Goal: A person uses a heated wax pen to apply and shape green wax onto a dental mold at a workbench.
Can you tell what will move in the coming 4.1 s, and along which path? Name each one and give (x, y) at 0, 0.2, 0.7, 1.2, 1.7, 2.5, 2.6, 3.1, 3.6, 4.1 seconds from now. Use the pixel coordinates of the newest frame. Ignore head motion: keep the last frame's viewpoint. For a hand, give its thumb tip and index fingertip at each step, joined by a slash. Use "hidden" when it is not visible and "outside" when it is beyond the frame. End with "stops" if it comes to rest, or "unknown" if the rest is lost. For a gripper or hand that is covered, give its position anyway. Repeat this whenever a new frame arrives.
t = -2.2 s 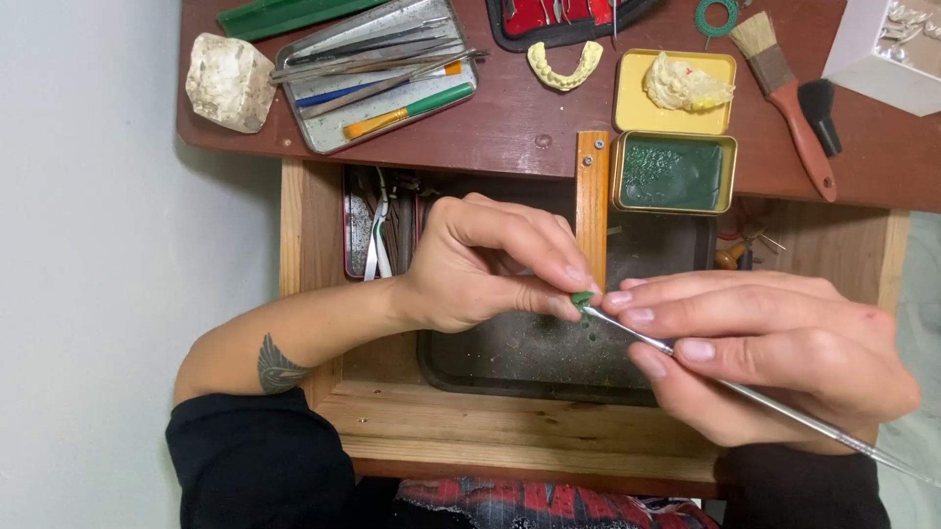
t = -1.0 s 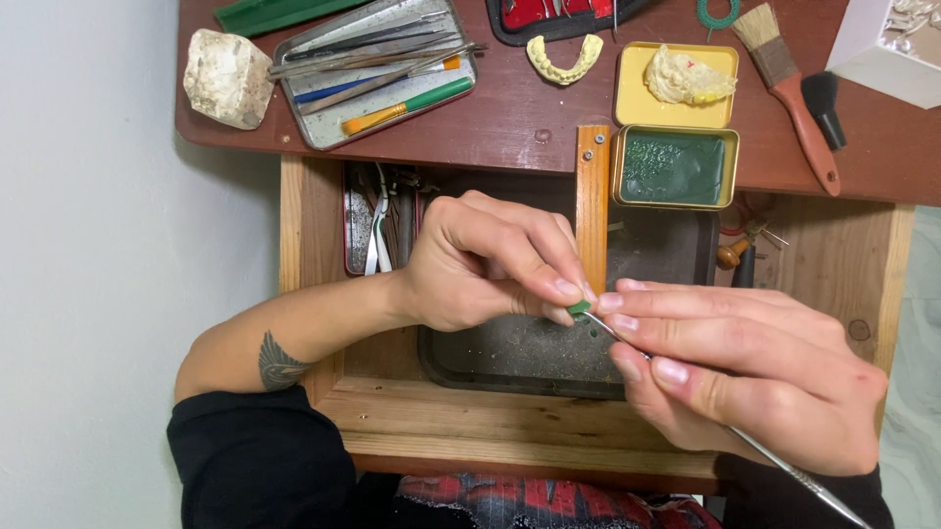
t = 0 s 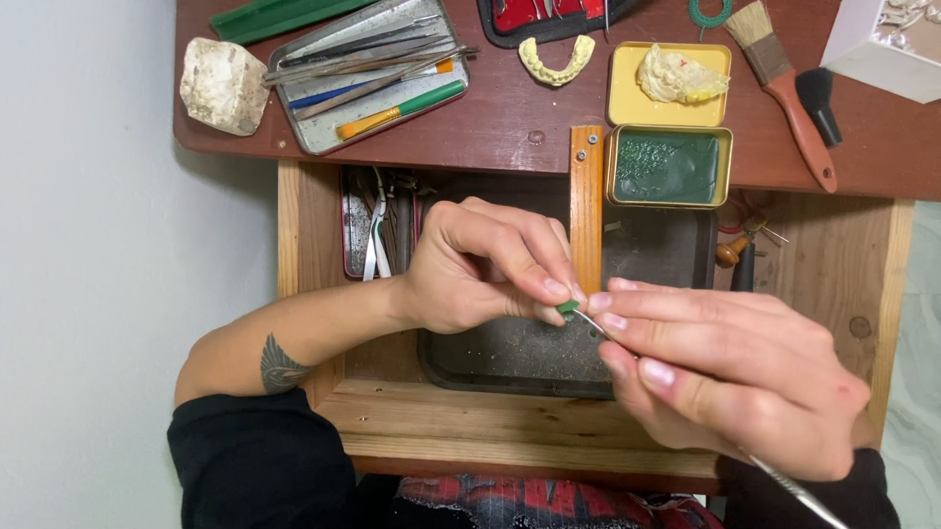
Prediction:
small green wax piece: (566, 307) (569, 306) (573, 293) (571, 284) (571, 295) (566, 304) stops
double-ended metal carving tool: (720, 433) (719, 434) (760, 399) (744, 418) (770, 370) (658, 447) (658, 449) (712, 443) (694, 445) (762, 398)
right hand: (602, 353)/(640, 367) (600, 348)/(644, 361) (599, 317)/(667, 351) (599, 329)/(644, 341) (599, 311)/(685, 348) (590, 387)/(605, 385) (576, 370)/(601, 383) (609, 379)/(613, 362) (577, 356)/(612, 365) (588, 344)/(646, 359)

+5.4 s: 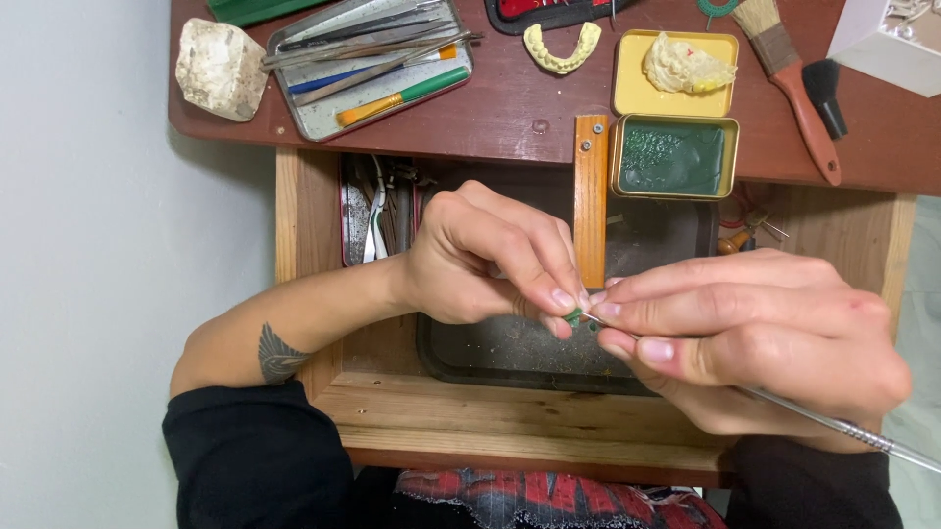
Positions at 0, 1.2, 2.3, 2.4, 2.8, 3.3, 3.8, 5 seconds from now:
small green wax piece: (572, 314) (576, 306) (578, 294) (580, 291) (577, 287) (577, 297) (573, 292) (569, 292)
double-ended metal carving tool: (772, 397) (757, 416) (741, 423) (739, 425) (743, 412) (704, 421) (654, 421) (668, 416)
left hand: (562, 342)/(563, 311) (566, 334)/(568, 303) (568, 321)/(567, 287) (568, 316)/(567, 285) (568, 312)/(567, 281) (565, 321)/(562, 289) (561, 317)/(556, 284) (556, 308)/(549, 289)
right hand: (602, 349)/(653, 356) (595, 349)/(645, 361) (631, 376)/(622, 338) (626, 373)/(613, 336) (603, 346)/(623, 337) (597, 355)/(616, 356) (599, 351)/(617, 369) (604, 368)/(602, 314)

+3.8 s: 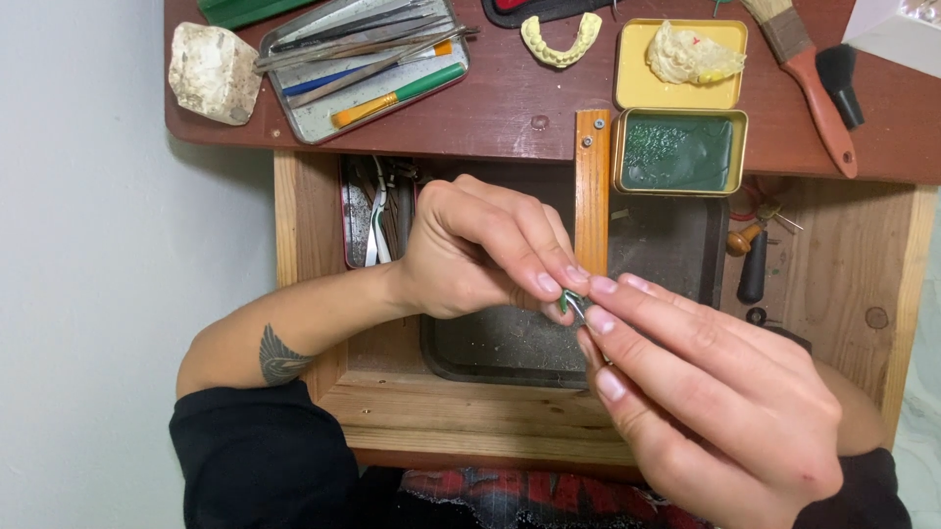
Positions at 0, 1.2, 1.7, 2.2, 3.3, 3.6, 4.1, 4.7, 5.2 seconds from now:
small green wax piece: (568, 301) (562, 301) (567, 305) (561, 303) (568, 303) (568, 294) (583, 283) hidden hidden
double-ended metal carving tool: (650, 438) (665, 432) (683, 431) (702, 427) (728, 432) (781, 398) (749, 337) outside (814, 92)
left hand: (555, 327)/(549, 293) (549, 318)/(542, 299) (557, 333)/(547, 304) (549, 333)/(539, 301) (553, 334)/(543, 302) (556, 329)/(544, 290) (578, 311)/(570, 277) (592, 227)/(587, 236) (593, 227)/(587, 230)
right hand: (593, 363)/(613, 382) (599, 380)/(596, 326) (595, 368)/(599, 337) (594, 364)/(622, 370) (608, 361)/(632, 357) (661, 330)/(669, 321) (594, 286)/(621, 273) (848, 109)/(867, 88) (744, 87)/(765, 56)

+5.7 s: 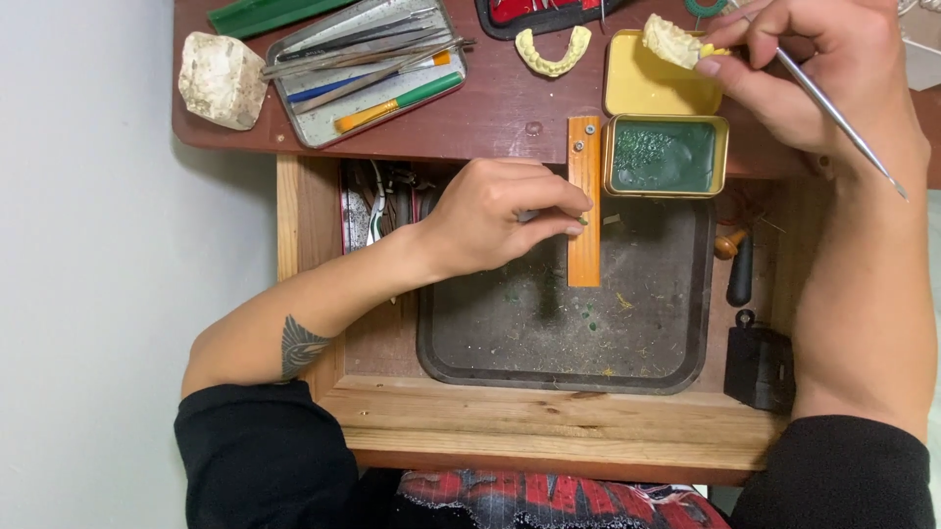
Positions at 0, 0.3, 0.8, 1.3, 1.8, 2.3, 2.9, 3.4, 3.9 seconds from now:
small green wax piece: (582, 219) (585, 201) (597, 256) (601, 269) (602, 271) (599, 271) (541, 146) (575, 182) (609, 217)
double-ended metal carving tool: (820, 100) (868, 135) (770, 310) (753, 331) (775, 316) (773, 302) (681, 279) (651, 272) (768, 298)
partial yellow plaster dental mold: (682, 46) (712, 68) (616, 244) (610, 248) (614, 260) (600, 263) (547, 181) (551, 146) (581, 230)
left hand: (585, 229)/(586, 215) (586, 209)/(582, 193) (584, 262)/(589, 262) (597, 275)/(594, 260) (595, 275)/(604, 260) (597, 291)/(595, 257) (546, 199)/(528, 112) (526, 150)/(553, 73) (567, 261)/(598, 173)
right hand: (705, 59)/(770, 73) (751, 73)/(827, 90) (629, 262)/(701, 274) (612, 283)/(688, 288) (614, 299)/(739, 288) (620, 302)/(754, 287) (609, 223)/(670, 245) (597, 202)/(643, 238) (619, 226)/(753, 271)

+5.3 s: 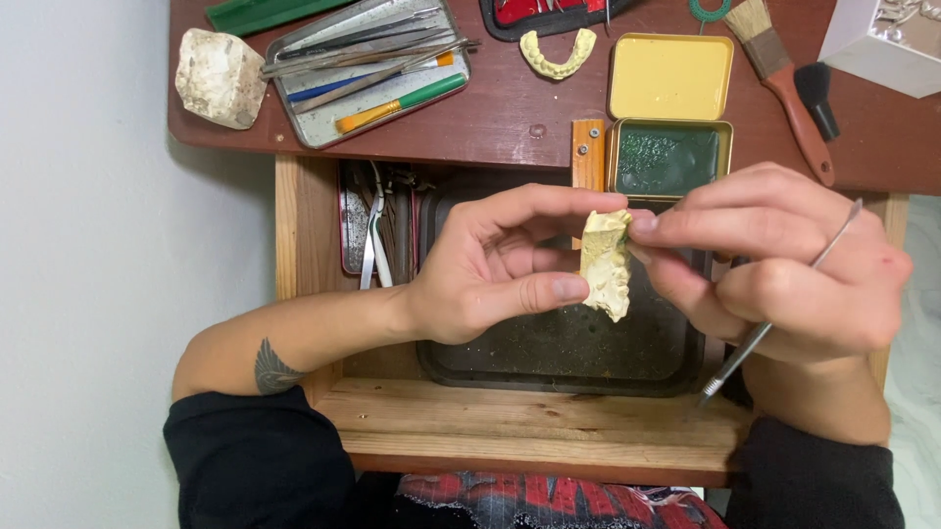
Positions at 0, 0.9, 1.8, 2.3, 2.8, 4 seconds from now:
small green wax piece: hidden hidden hidden (632, 241) (637, 249) (613, 226)
double-ended metal carving tool: (776, 310) (777, 316) (780, 327) (782, 328) (801, 321) (746, 294)
partial yellow plaster dental mold: (606, 263) (602, 265) (617, 278) (614, 264) (615, 276) (592, 251)
left hand: (582, 290)/(613, 203) (575, 265)/(621, 203) (596, 294)/(634, 225) (591, 300)/(615, 222) (602, 318)/(621, 249) (570, 267)/(603, 202)
right hand: (645, 244)/(738, 300) (643, 248)/(756, 309) (664, 270)/(772, 302) (633, 241)/(773, 294) (636, 257)/(783, 272) (613, 221)/(734, 266)

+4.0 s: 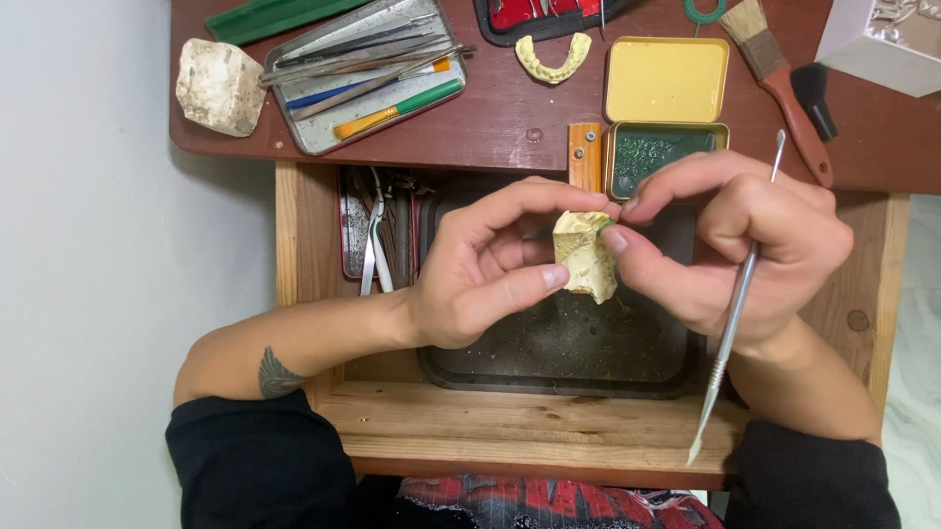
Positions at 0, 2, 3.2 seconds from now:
small green wax piece: (606, 229) (567, 205) (530, 186)
double-ended metal carving tool: (738, 297) outside hidden
partial yellow plaster dental mold: (585, 254) (546, 229) (510, 211)
left hand: (563, 271)/(596, 206) (555, 213)/(515, 188) (515, 195)/(484, 162)
right hand: (607, 224)/(726, 269) (648, 30)/(640, 53) (906, 242)/(922, 233)

